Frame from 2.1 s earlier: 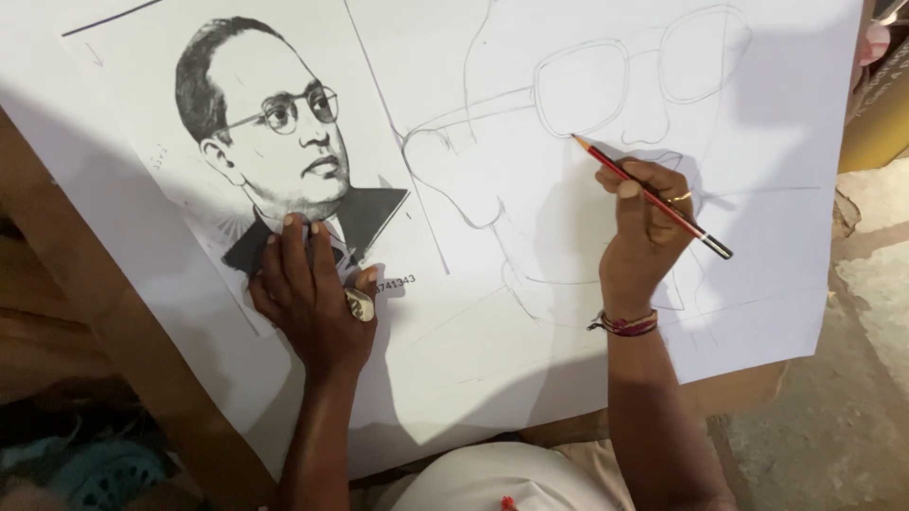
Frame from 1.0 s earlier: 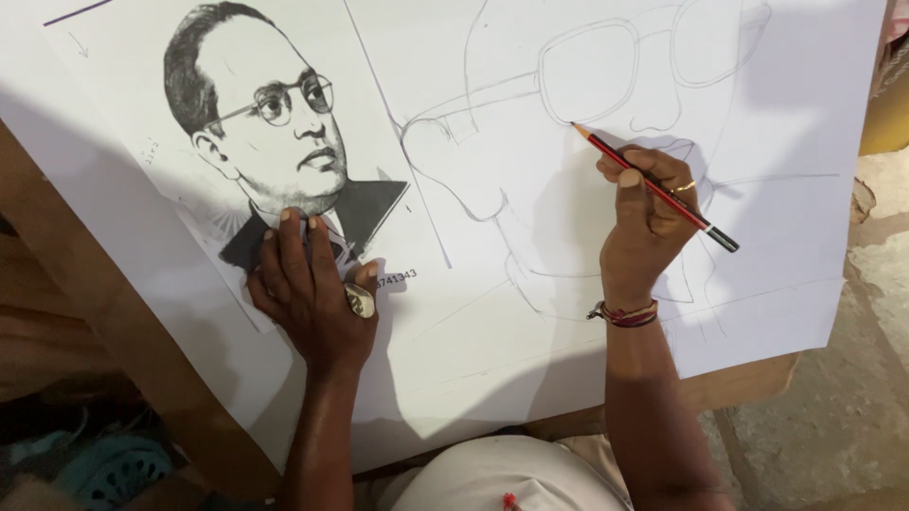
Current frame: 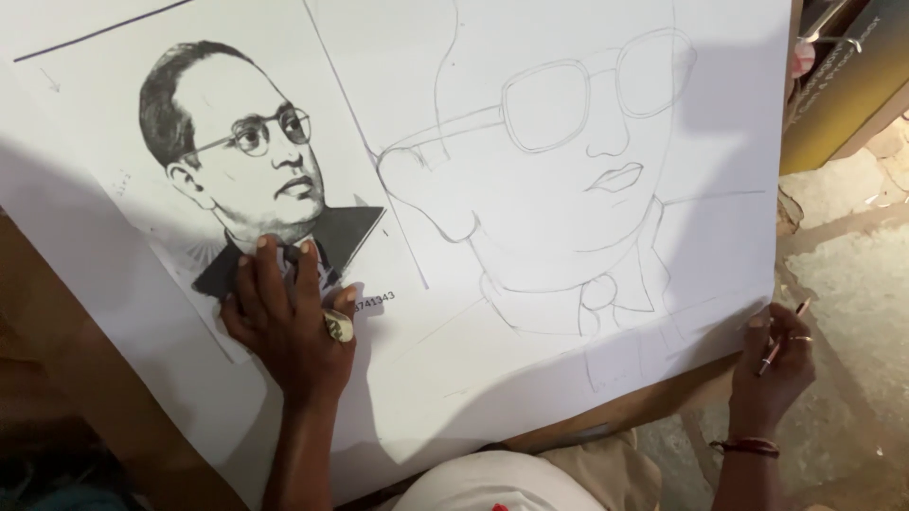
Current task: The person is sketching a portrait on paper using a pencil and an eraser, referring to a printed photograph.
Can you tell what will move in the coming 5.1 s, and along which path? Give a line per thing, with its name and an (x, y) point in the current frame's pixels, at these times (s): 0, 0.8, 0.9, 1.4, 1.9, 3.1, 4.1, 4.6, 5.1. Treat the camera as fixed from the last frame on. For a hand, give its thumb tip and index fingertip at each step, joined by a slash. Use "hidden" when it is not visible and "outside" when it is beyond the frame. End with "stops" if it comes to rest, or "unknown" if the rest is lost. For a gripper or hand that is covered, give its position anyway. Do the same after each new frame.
red pencil with black end: (781, 341) (732, 373) (725, 375) (717, 349) (709, 351) (708, 330) (698, 346) (694, 340) (691, 328)
small eraser in patterned sleeve: (338, 325) (284, 286) (279, 288) (267, 297) (255, 297) (246, 271) (212, 248) (226, 240) (226, 237)
printed black-and-white portrait photograph: (247, 182) (216, 140) (210, 142) (181, 158) (190, 159) (210, 132) (188, 109) (185, 103) (166, 101)
large white drawing sheet with portrait sketch: (430, 207) (401, 185) (395, 189) (380, 187) (391, 189) (396, 194) (379, 189) (361, 179) (354, 175)
left hand: (355, 285)/(307, 248) (306, 247)/(261, 202) (299, 245)/(256, 201) (282, 254)/(231, 214) (265, 251)/(212, 218) (248, 232)/(206, 199) (220, 208)/(170, 174) (230, 192)/(167, 152) (227, 189)/(159, 151)
right hand: (757, 320)/(766, 314) (700, 358)/(729, 343) (693, 366)/(722, 350) (672, 340)/(708, 326) (689, 337)/(715, 325) (676, 322)/(710, 301) (660, 334)/(700, 317) (657, 340)/(689, 330) (655, 334)/(688, 315)

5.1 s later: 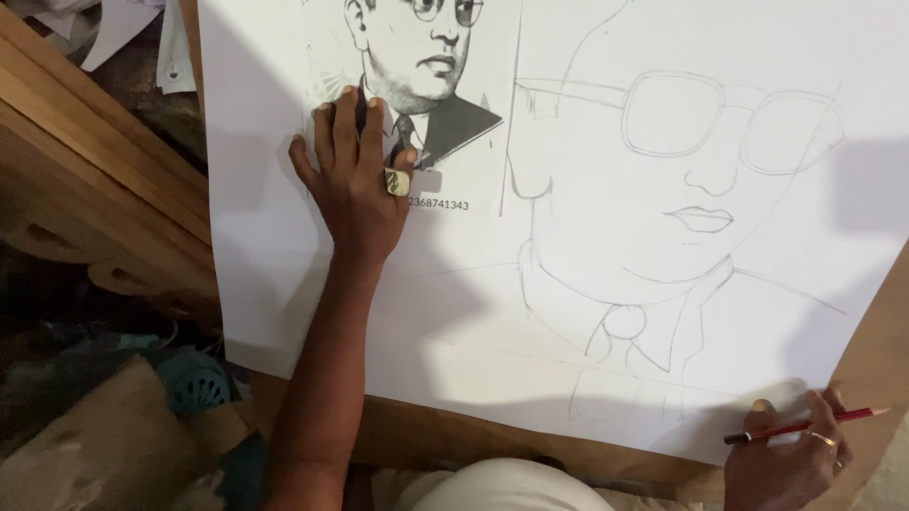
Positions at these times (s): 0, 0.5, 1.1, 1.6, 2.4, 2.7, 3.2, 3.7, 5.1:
red pencil with black end: (807, 424) (768, 370) (830, 352) (814, 365) (874, 271) (882, 239) (888, 232) (892, 239) (862, 280)
small eraser in patterned sleeve: (396, 182) (394, 181) (392, 180) (382, 194) (371, 189) (365, 192) (362, 196) (360, 196) (348, 196)
printed black-and-white portrait photograph: (409, 61) (421, 95) stops
large white drawing sheet with portrait sketch: (514, 156) (516, 179) stops
left hand: (413, 143)/(375, 104) (413, 150)/(383, 108) (411, 150)/(379, 107) (399, 156)/(363, 112) (392, 160)/(360, 113) (391, 159)/(355, 117) (380, 161)/(349, 118) (378, 167)/(349, 119) (366, 161)/(334, 117)
right hand: (759, 417)/(807, 409) (740, 355)/(767, 336) (811, 333)/(803, 311) (791, 345)/(784, 339) (846, 250)/(843, 244) (855, 219)/(850, 212) (859, 212)/(862, 203) (859, 213)/(866, 211) (829, 257)/(832, 249)

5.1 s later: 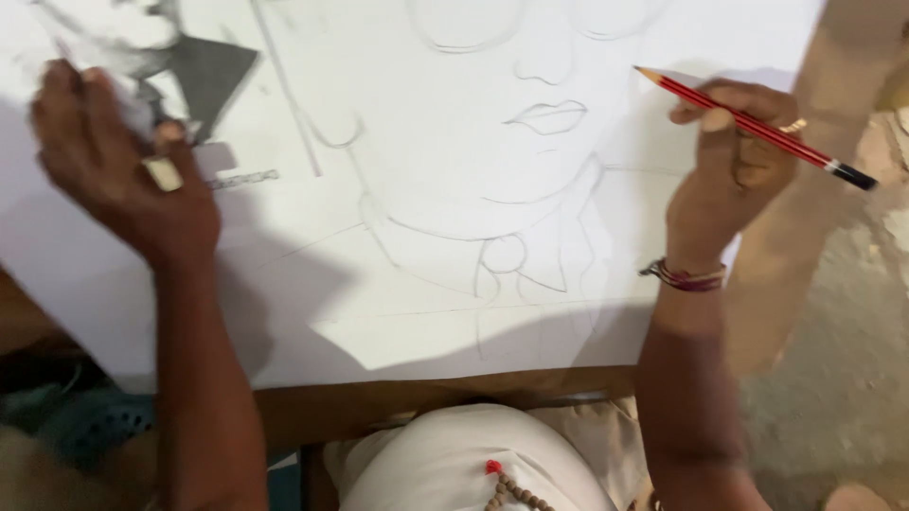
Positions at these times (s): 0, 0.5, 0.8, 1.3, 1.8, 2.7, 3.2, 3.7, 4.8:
red pencil with black end: (756, 128) (734, 117) (737, 140) (742, 144) (742, 139) (728, 165) (732, 144) (727, 160) (710, 192)
right hand: (717, 108)/(722, 97) (721, 128)/(723, 109) (731, 135)/(720, 129) (707, 126)/(714, 117) (708, 120)/(713, 112) (691, 144)/(697, 141) (701, 125)/(707, 116) (691, 139)/(698, 135) (679, 175)/(682, 173)

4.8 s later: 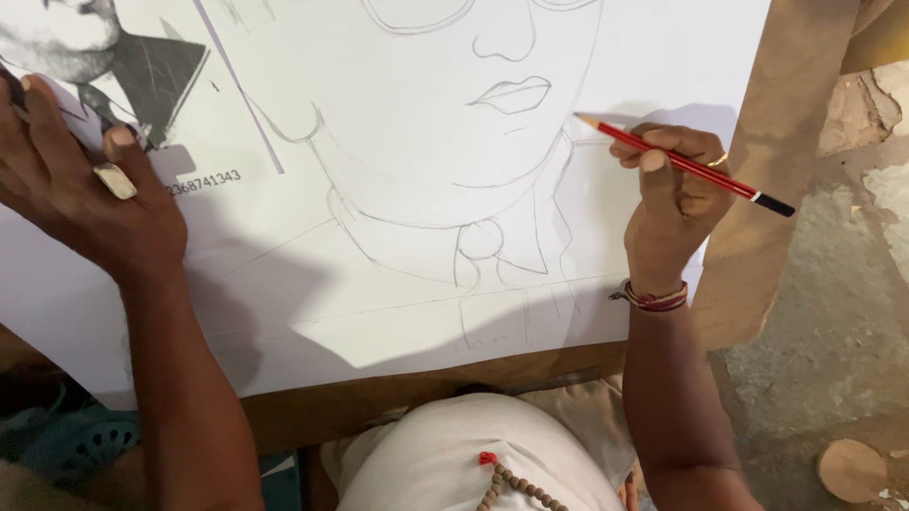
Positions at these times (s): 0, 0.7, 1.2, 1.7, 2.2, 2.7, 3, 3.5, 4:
red pencil with black end: (683, 165) (683, 174) (682, 161) (663, 161) (515, 201) (442, 216) (480, 195) (680, 164) (673, 132)
small eraser in patterned sleeve: (114, 180) (193, 181) (214, 188) (394, 193) (411, 198) (416, 207) (432, 176) (647, 135) (634, 107)
printed black-and-white portrait photograph: (54, 28) (72, 5) (70, 7) (106, 113) stops
left hand: (110, 139)/(36, 82) (192, 136)/(130, 87) (219, 143)/(149, 90) (421, 153)/(368, 91) (437, 164)/(389, 98) (424, 176)/(379, 105) (431, 177)/(384, 101) (389, 141)/(345, 96) (381, 141)/(344, 97)
right hand: (651, 150)/(655, 147) (663, 158)/(654, 141) (658, 145)/(656, 120) (632, 151)/(652, 115) (479, 206)/(481, 162) (402, 217)/(402, 198) (434, 183)/(445, 172) (641, 146)/(665, 122) (621, 121)/(645, 98)

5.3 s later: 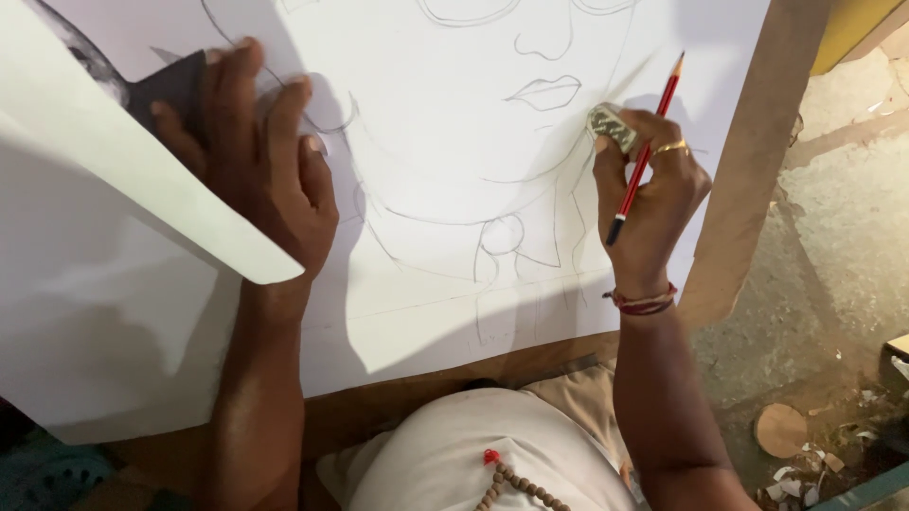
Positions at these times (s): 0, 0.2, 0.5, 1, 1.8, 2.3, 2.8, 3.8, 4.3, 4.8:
red pencil with black end: (646, 148) (669, 111) (666, 123) (670, 105) (375, 176) (377, 181) (716, 256) (485, 246) (698, 111) (709, 55)
small eraser in patterned sleeve: (612, 126) (634, 91) (631, 100) (634, 83) (339, 169) (323, 169) (263, 180) (222, 103) (222, 99) (219, 109)
printed black-and-white portrait photograph: (71, 106) (71, 106) (71, 106) (71, 106) (71, 106) (71, 106) (58, 37) outside outside outside
large white drawing sheet with portrait sketch: (315, 97) (315, 97) (315, 97) (315, 97) (315, 97) (315, 97) (318, 100) (266, 68) (272, 74) (272, 74)
left hand: (296, 132)/(309, 92) (303, 142)/(282, 94) (306, 131)/(282, 80) (315, 141)/(287, 90) (328, 157)/(299, 94) (321, 150)/(301, 91) (281, 154)/(263, 98) (228, 86)/(206, 28) (238, 74)/(205, 33) (237, 79)/(202, 42)
right hand: (606, 131)/(621, 113) (634, 94)/(647, 79) (630, 110)/(642, 93) (631, 95)/(646, 83) (334, 193)/(345, 153) (330, 193)/(360, 171) (674, 237)/(713, 220) (478, 238)/(499, 151) (673, 88)/(665, 80) (673, 28)/(678, 23)

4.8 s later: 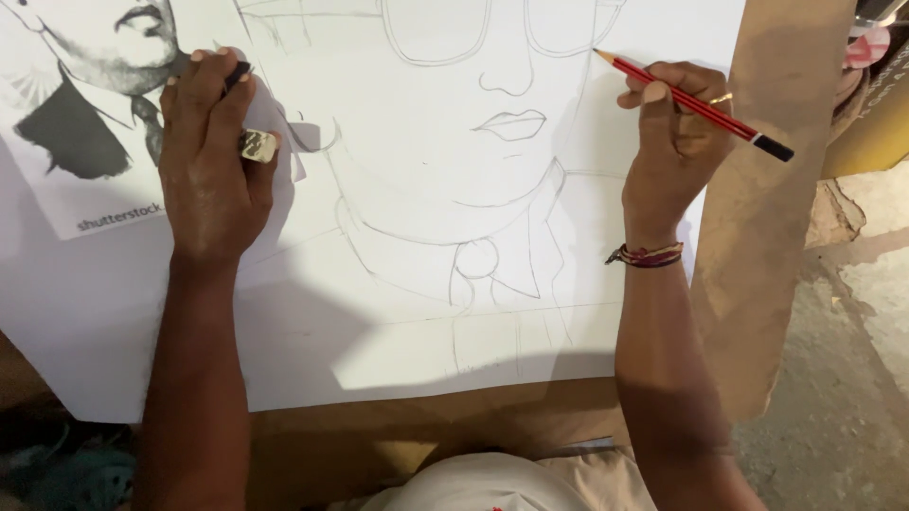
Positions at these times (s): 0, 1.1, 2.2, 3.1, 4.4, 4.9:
red pencil with black end: (693, 104) (682, 134) (660, 187) (641, 216) (617, 233) (489, 221)
right hand: (655, 81)/(661, 76) (642, 108)/(648, 106) (623, 165)/(627, 159) (603, 199)/(607, 192) (574, 217)/(579, 211) (465, 216)/(458, 198)

